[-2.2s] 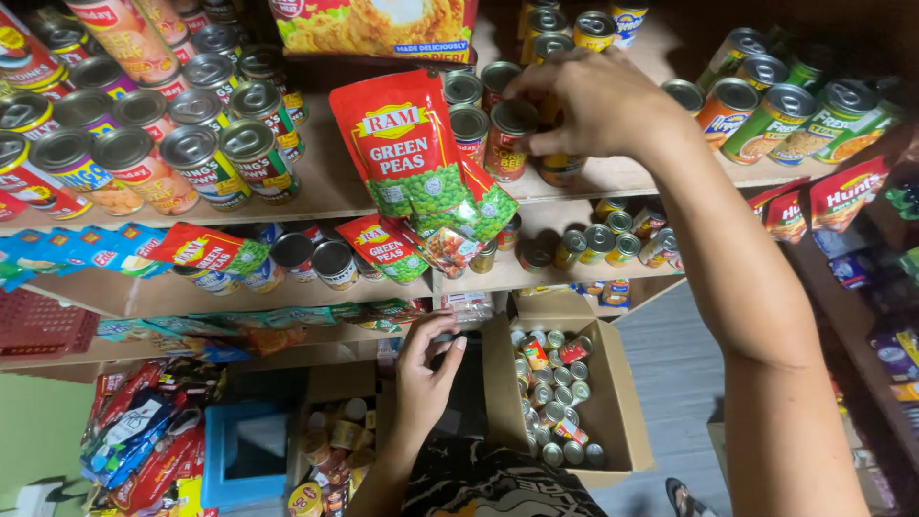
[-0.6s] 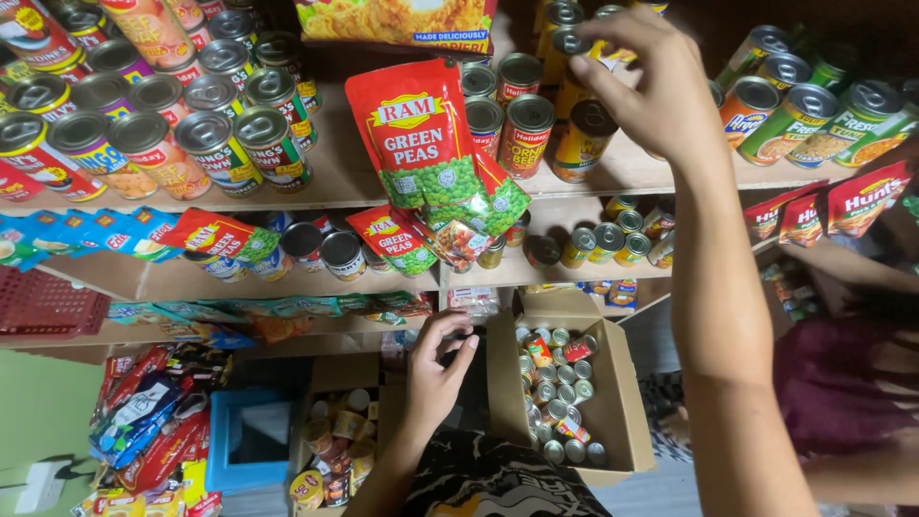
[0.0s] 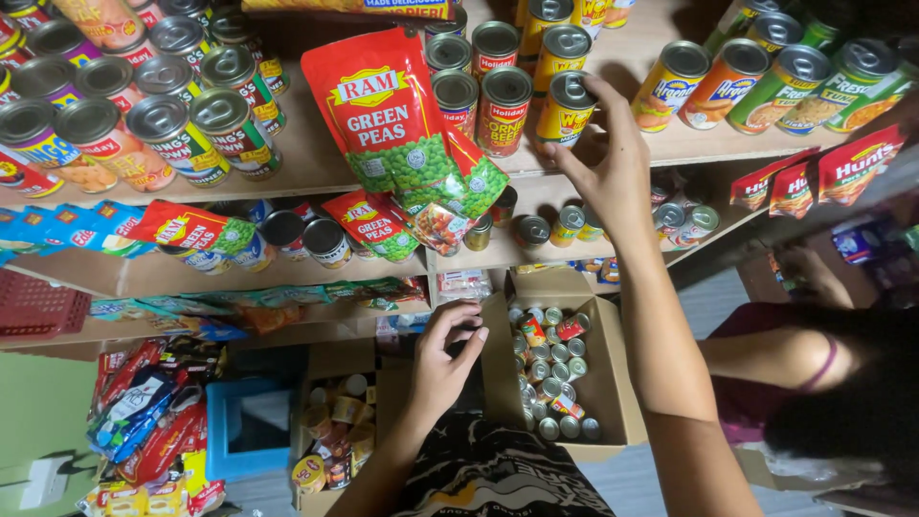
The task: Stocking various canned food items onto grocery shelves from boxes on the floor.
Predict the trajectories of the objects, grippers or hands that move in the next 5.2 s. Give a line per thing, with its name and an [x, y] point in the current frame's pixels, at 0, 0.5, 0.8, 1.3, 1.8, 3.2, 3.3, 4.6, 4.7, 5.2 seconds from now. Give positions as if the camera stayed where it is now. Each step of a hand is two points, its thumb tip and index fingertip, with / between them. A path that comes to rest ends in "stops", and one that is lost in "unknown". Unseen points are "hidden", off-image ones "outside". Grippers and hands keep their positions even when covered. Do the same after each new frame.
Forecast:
yellow menudo can: [566, 109] [571, 106] [572, 107] [573, 101] [573, 98] [563, 99] [566, 99] [558, 91] [535, 95] [535, 95]
left hand: [484, 332]/[478, 311] [472, 331]/[464, 309] [471, 328]/[464, 307] [478, 329]/[472, 307] [478, 331]/[472, 309] [464, 330]/[458, 309] [469, 333]/[463, 311] [490, 343]/[485, 319] [491, 343]/[486, 321] [510, 389]/[504, 370]
right hand: [549, 151]/[588, 81] [538, 130]/[597, 19] [536, 134]/[594, 24] [541, 129]/[605, 14] [545, 121]/[611, 22] [552, 87]/[602, 19] [546, 119]/[600, 45] [539, 131]/[589, 74] [545, 140]/[600, 79] [556, 355]/[560, 339]

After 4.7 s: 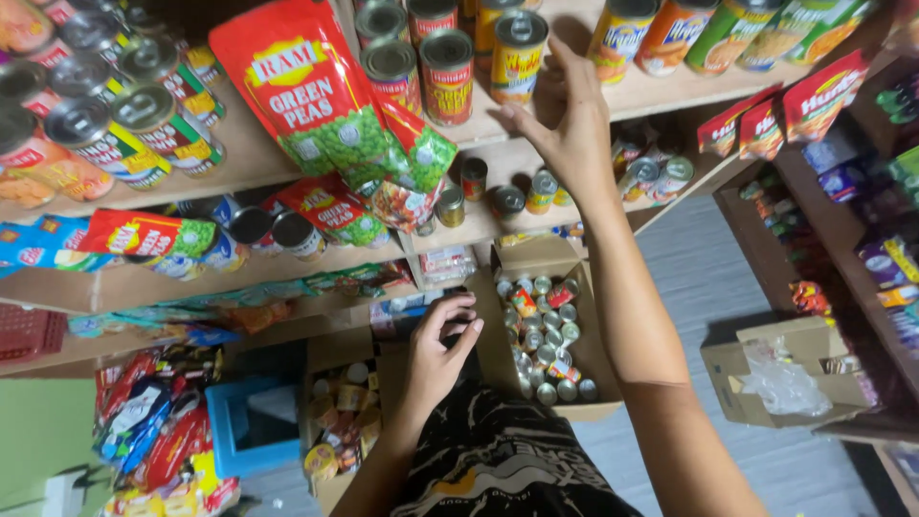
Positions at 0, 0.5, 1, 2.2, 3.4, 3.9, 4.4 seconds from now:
red and yellow carne norte can: hidden hidden hidden [558, 347] [426, 71] hidden hidden
left hand: [479, 324]/[472, 302] [505, 367]/[498, 349] [530, 389]/[524, 374] [559, 370]/[543, 328] [420, 317]/[404, 296] [391, 302]/[380, 284] [402, 300]/[393, 282]
right hand: [505, 112]/[552, 41] [548, 329]/[551, 312] [556, 380]/[557, 370] [575, 338]/[567, 325] [432, 89]/[441, 24] unknown

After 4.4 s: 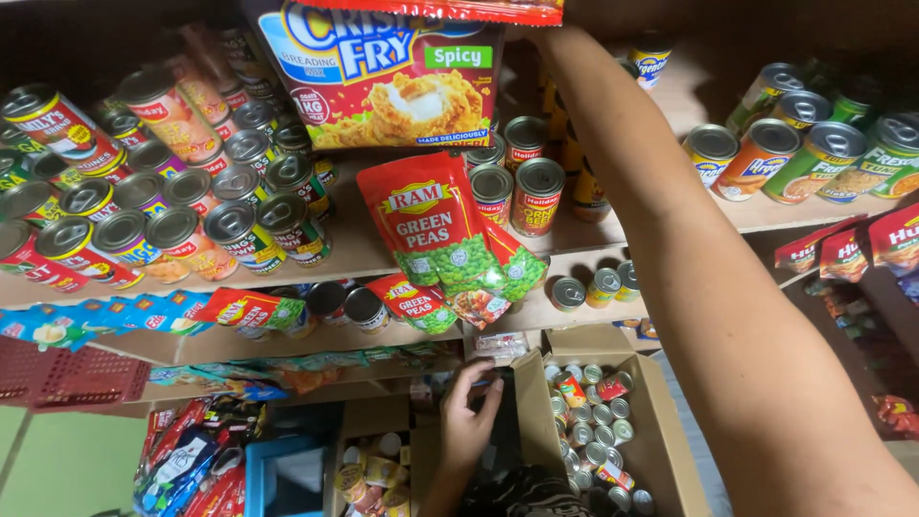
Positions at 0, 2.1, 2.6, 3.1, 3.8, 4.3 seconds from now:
red and yellow carne norte can: hidden hidden hidden hidden [655, 461] [740, 412]
left hand: [499, 384]/[491, 364] [633, 347]/[644, 293] unknown

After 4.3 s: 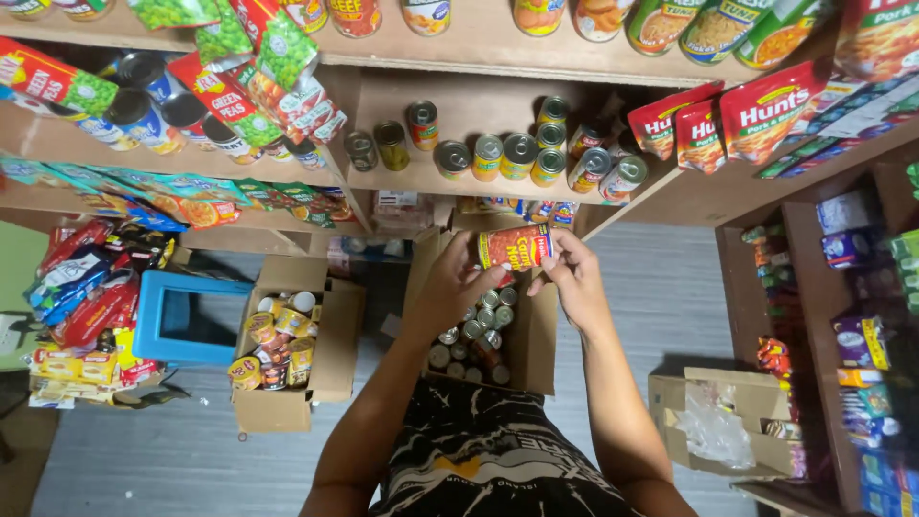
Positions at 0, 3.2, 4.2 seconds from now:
left hand: [500, 271]/[496, 238] outside [464, 322]/[458, 304]
right hand: [542, 258]/[533, 239] [452, 45]/[458, 24] [501, 353]/[501, 342]

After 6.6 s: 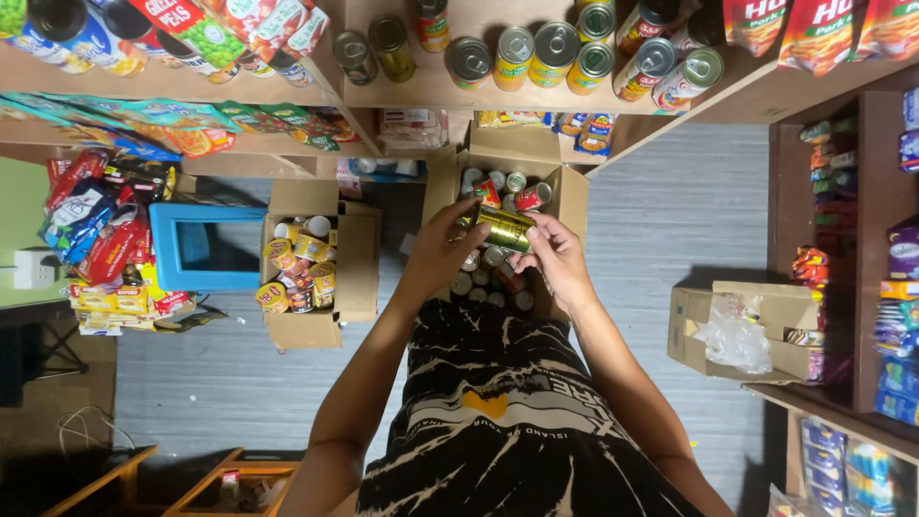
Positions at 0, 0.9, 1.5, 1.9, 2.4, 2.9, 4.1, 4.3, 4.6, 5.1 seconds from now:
shiny gold can: [504, 228] outside outside outside [393, 20] stops
small red and orange can: [429, 23] [429, 23] [429, 23] [429, 23] [429, 23] [429, 23] [429, 23] [429, 23] [416, 44] [424, 67]
short dark pull-tab can: [468, 62] [468, 62] [468, 62] [468, 62] [468, 62] [468, 62] [468, 62] [394, 117] [416, 97] [441, 93]
left hand: [485, 230]/[479, 199] [430, 3]/outside outside [420, 10]/outside [412, 47]/[367, 2] [409, 57]/[383, 23] [415, 82]/[371, 22] [407, 92]/[365, 40] [407, 89]/[365, 47] [402, 83]/[368, 47]
right hand: [532, 229]/[520, 218] [545, 235]/[540, 211] [541, 251]/[538, 227] [543, 255]/[539, 231] [542, 248]/[538, 226] [536, 249]/[532, 223] [489, 182]/[484, 170] [442, 98]/[436, 64] [428, 59]/[404, 4] [419, 86]/[418, 33]

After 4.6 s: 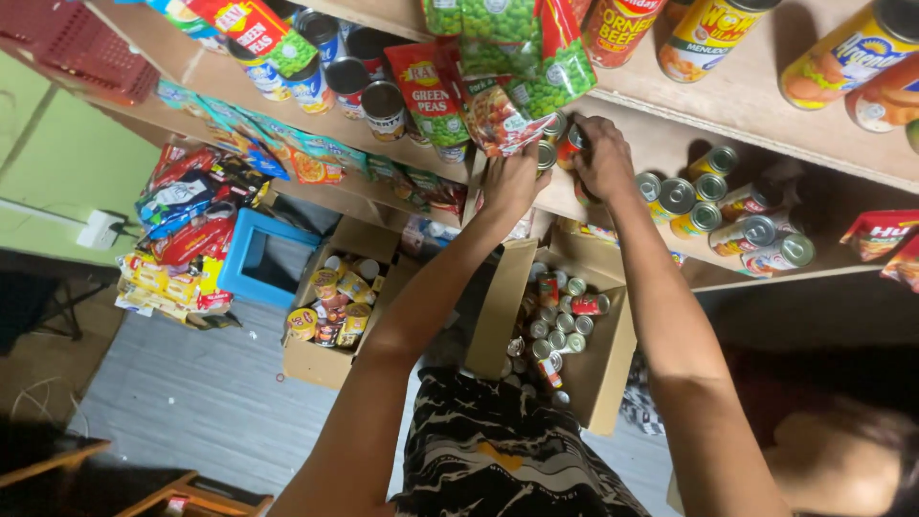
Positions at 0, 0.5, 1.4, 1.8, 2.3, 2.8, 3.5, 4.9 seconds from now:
small red and orange can: [573, 145] [569, 164] [569, 173] [572, 174] [581, 173] [583, 155] stops
short dark pull-tab can: [589, 187] [586, 187] [581, 188] [584, 187] [586, 187] [583, 166] [583, 166] hidden
orange-red can with green marking: [547, 290] [547, 290] [547, 290] [547, 290] [547, 290] [547, 290] [549, 265] [650, 214]
left hand: [550, 176]/[530, 134] [548, 170]/[532, 135] [566, 181]/[582, 152] [561, 189]/[584, 140] [572, 207]/[591, 155] [571, 309]/[571, 283] [561, 272]/[549, 251] [652, 229]/[660, 189]
right hand: [576, 158]/[576, 114] [565, 177]/[580, 138] [594, 207]/[601, 174] [594, 215]/[603, 168] [595, 211]/[607, 152] [611, 324]/[619, 307] [597, 363]/[600, 347] [633, 297]/[667, 263]

